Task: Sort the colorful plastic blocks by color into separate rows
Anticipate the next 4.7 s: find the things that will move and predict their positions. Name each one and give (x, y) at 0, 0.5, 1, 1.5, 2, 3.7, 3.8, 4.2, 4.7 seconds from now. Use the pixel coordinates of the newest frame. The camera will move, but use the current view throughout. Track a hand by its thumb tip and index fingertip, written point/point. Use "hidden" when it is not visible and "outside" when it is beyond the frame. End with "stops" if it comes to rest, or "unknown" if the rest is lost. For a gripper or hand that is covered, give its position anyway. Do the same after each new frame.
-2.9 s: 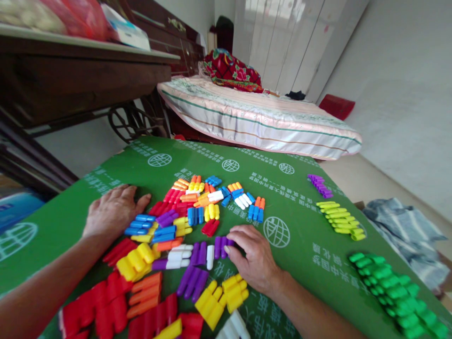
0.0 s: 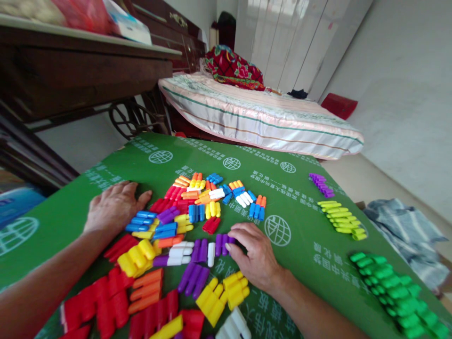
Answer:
small purple multi-peg block: (316, 177) (316, 177) (316, 177) (316, 177) (316, 177) (316, 175) (312, 178) (293, 191) (292, 196)
right hand: (230, 244)/(225, 242) (230, 243)/(225, 242) (237, 237)/(231, 232) (235, 242)/(229, 242) (274, 204)/(270, 200) (319, 174)/(326, 169) unknown

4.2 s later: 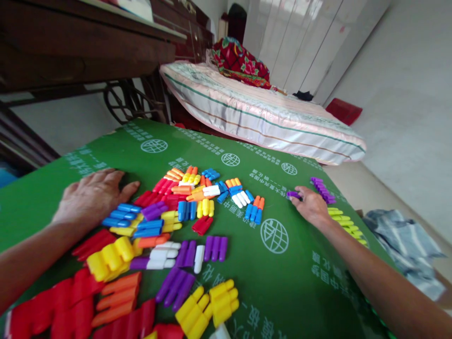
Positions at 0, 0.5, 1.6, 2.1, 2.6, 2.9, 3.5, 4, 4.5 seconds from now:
purple single-peg block: (139, 264) (139, 264) (139, 264) (191, 228) (237, 197) (296, 201) (280, 219) (273, 224) (273, 224)
left hand: (136, 182)/(123, 175) (138, 186)/(127, 179) (140, 191)/(131, 184) (137, 186)/(126, 179) (135, 182)/(123, 174) (134, 183)/(122, 175) (137, 182)/(124, 175) (138, 188)/(128, 180) (137, 188)/(128, 179)
right hand: (292, 197)/(294, 189) (291, 203)/(292, 197) (164, 281)/(160, 277) (118, 285)/(128, 287) (239, 201)/(235, 200) (296, 203)/(292, 202) (283, 220)/(277, 219) (247, 247)/(240, 243) (221, 267)/(212, 256)

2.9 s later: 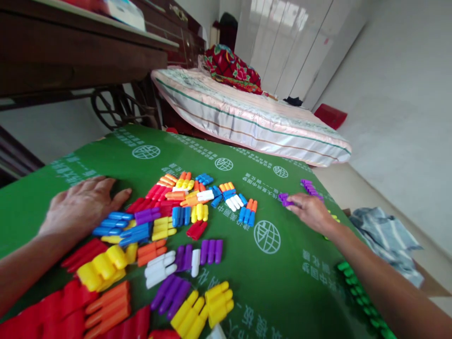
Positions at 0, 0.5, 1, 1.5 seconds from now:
purple single-peg block: (287, 203) (272, 221) (265, 226) (265, 226)
right hand: (287, 206)/(284, 205) (276, 223)/(270, 222) (241, 251)/(235, 246) (216, 271)/(207, 261)

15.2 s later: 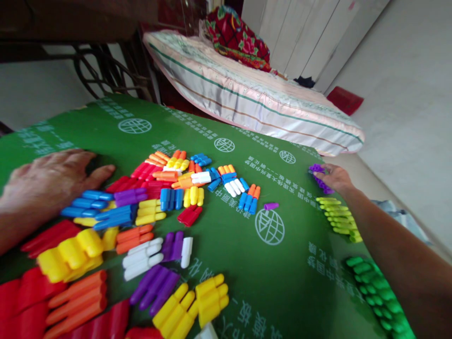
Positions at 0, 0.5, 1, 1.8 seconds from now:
right hand: (314, 173)/(319, 168) (316, 171)/(321, 167) (299, 188)/(299, 182) (278, 237)/(272, 226)

